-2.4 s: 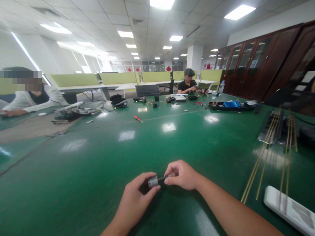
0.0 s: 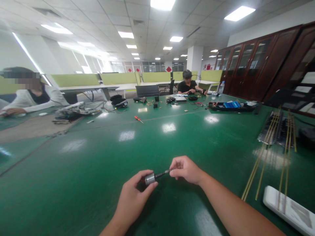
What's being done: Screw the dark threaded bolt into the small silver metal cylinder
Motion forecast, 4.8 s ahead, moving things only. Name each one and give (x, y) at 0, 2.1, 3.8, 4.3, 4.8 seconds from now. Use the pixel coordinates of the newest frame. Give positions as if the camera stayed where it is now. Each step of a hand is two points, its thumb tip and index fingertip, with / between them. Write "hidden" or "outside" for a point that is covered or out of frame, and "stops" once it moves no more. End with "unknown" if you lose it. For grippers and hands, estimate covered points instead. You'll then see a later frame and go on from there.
left hand: (155, 182)/(153, 174) (154, 178)/(151, 159) unknown
right hand: (169, 175)/(172, 171) (172, 164)/(170, 164) stops

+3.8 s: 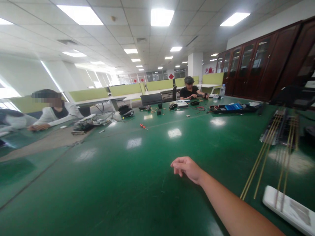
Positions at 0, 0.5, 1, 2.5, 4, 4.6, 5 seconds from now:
silver metal cylinder with dark threaded bolt: hidden hidden (128, 193) (163, 175) stops
right hand: (172, 165)/(171, 168) (172, 165)/(171, 168) (172, 166)/(171, 168) (169, 178)/(168, 174) stops

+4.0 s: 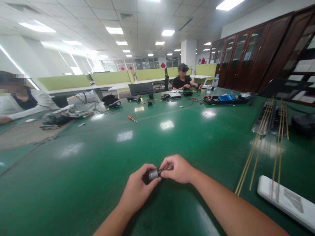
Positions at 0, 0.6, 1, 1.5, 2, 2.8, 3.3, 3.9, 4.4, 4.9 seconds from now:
silver metal cylinder with dark threaded bolt: (154, 174) (154, 174) (154, 174) (154, 174) (154, 174) (154, 174) (153, 173) (153, 173) (151, 170) (148, 169)
left hand: (157, 178)/(156, 172) (158, 177)/(157, 172) (158, 177)/(157, 171) (158, 177)/(157, 171) (157, 176)/(156, 171) (158, 176)/(156, 171) (157, 177)/(156, 170) (157, 175)/(155, 170) (156, 172)/(154, 168) (153, 170)/(150, 165)
right hand: (161, 176)/(160, 172) (161, 176)/(160, 172) (162, 176)/(160, 172) (162, 176)/(160, 171) (162, 176)/(160, 171) (162, 176)/(161, 172) (162, 175)/(162, 171) (163, 173)/(163, 169) (163, 172)/(164, 168) (165, 166)/(165, 164)

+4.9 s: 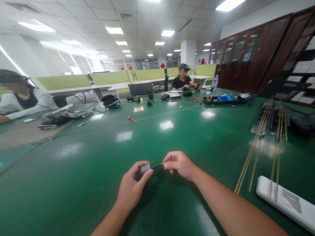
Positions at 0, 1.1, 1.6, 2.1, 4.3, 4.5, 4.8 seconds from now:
right hand: (164, 166)/(165, 164) (167, 151)/(168, 157) (165, 158)/(167, 160) (169, 177)/(167, 174) (165, 168)/(161, 168) (160, 170)/(159, 172) (164, 175)/(162, 176)

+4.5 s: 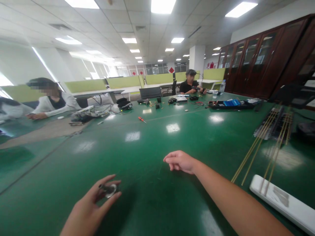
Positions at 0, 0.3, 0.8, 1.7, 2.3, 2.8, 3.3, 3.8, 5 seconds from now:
silver metal cylinder with dark threaded bolt: hidden (136, 171) (151, 170) (157, 175) stops
right hand: (165, 161)/(164, 162) (168, 165)/(166, 166) (170, 163)/(168, 161) (166, 180)/(164, 174) (166, 177)/(165, 175) (167, 177)/(167, 176) (168, 177)/(168, 176) (167, 179)/(169, 176) (169, 177)/(171, 175)

